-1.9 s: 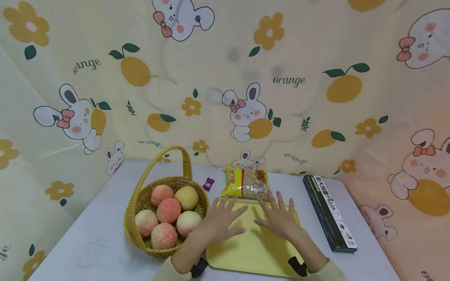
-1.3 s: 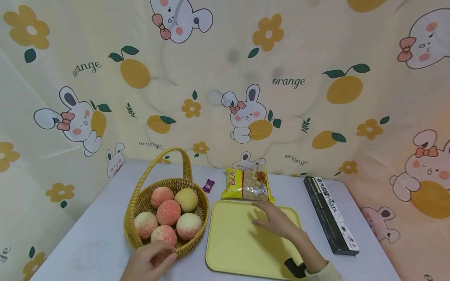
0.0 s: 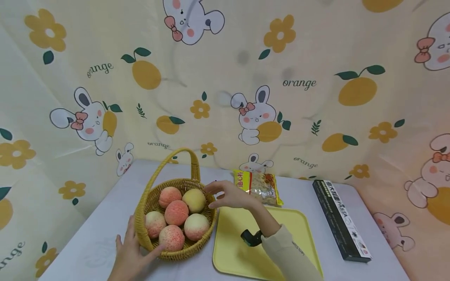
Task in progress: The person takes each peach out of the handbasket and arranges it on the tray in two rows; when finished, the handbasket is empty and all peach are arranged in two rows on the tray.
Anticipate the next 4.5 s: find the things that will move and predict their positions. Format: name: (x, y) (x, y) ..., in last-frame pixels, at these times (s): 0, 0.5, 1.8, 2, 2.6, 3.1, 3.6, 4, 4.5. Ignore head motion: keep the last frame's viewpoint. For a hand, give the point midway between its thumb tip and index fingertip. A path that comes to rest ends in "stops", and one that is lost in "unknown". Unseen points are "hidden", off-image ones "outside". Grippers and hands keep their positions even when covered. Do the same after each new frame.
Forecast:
yellow peach with pink blush: (194, 201) (194, 201) (195, 203) (195, 203) (191, 197) (190, 194) (207, 190) (231, 194) (236, 209)
right hand: (210, 197) (197, 195) (198, 201) (197, 204) (191, 197) (190, 192) (206, 187) (230, 193) (235, 208)

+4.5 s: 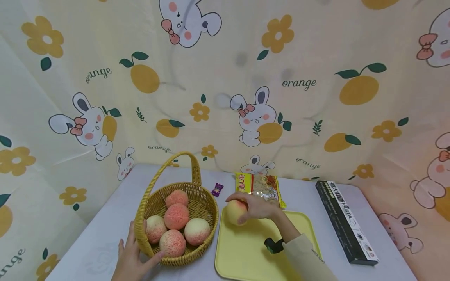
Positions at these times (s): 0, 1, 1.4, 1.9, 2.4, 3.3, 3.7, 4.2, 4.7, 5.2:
pink peach: (176, 217) (176, 217) (176, 217) (176, 217) (176, 217) (176, 217) (176, 217) (177, 209) (197, 194) (237, 192)
right hand: (236, 211) (235, 212) (228, 202) (199, 196) (178, 203) (178, 215) (178, 218) (178, 206) (198, 191) (240, 189)

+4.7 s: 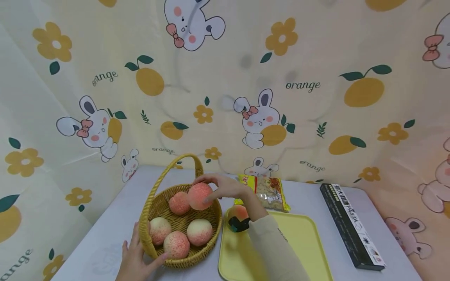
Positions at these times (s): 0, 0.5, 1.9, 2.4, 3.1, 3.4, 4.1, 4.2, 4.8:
pink peach: (200, 196) (241, 194) (273, 221) (272, 222) (274, 223) (275, 223) (278, 227) stops
right hand: (202, 193) (243, 191) (276, 216) (274, 218) (276, 218) (277, 219) (277, 218) (277, 216) (256, 198)

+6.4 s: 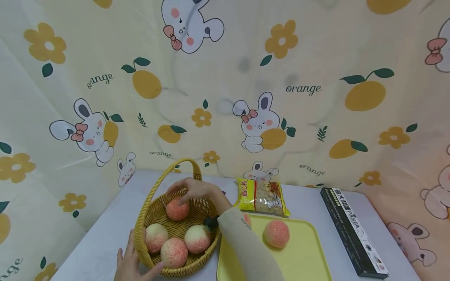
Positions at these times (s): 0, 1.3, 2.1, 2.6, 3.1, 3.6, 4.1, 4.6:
pink and cream peach: (177, 208) (183, 216) (184, 215) (184, 217) (181, 210) (204, 200) (233, 189) (262, 178)
right hand: (176, 199) (179, 211) (183, 215) (184, 217) (181, 209) (205, 197) (236, 186) (264, 175)

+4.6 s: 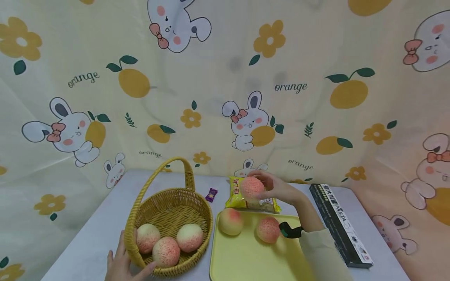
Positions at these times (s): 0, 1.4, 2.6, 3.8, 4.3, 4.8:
pink and cream peach: (252, 190) (296, 222) (296, 235) stops
right hand: (255, 186) (299, 217) (300, 230) (302, 223) (286, 209) (240, 208)

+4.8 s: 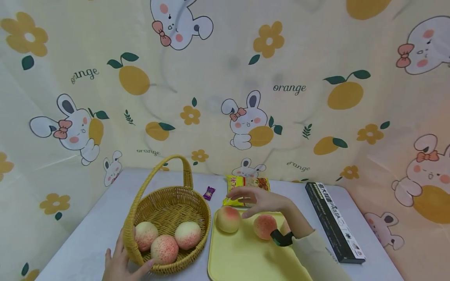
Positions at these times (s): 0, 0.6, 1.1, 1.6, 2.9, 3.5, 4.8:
pink and cream peach: (188, 236) (188, 236) (188, 235) (188, 229) (183, 223) (183, 223) (197, 212)
right hand: (238, 205) (195, 223) (182, 231) (184, 225) (181, 224) (184, 224) (196, 209)

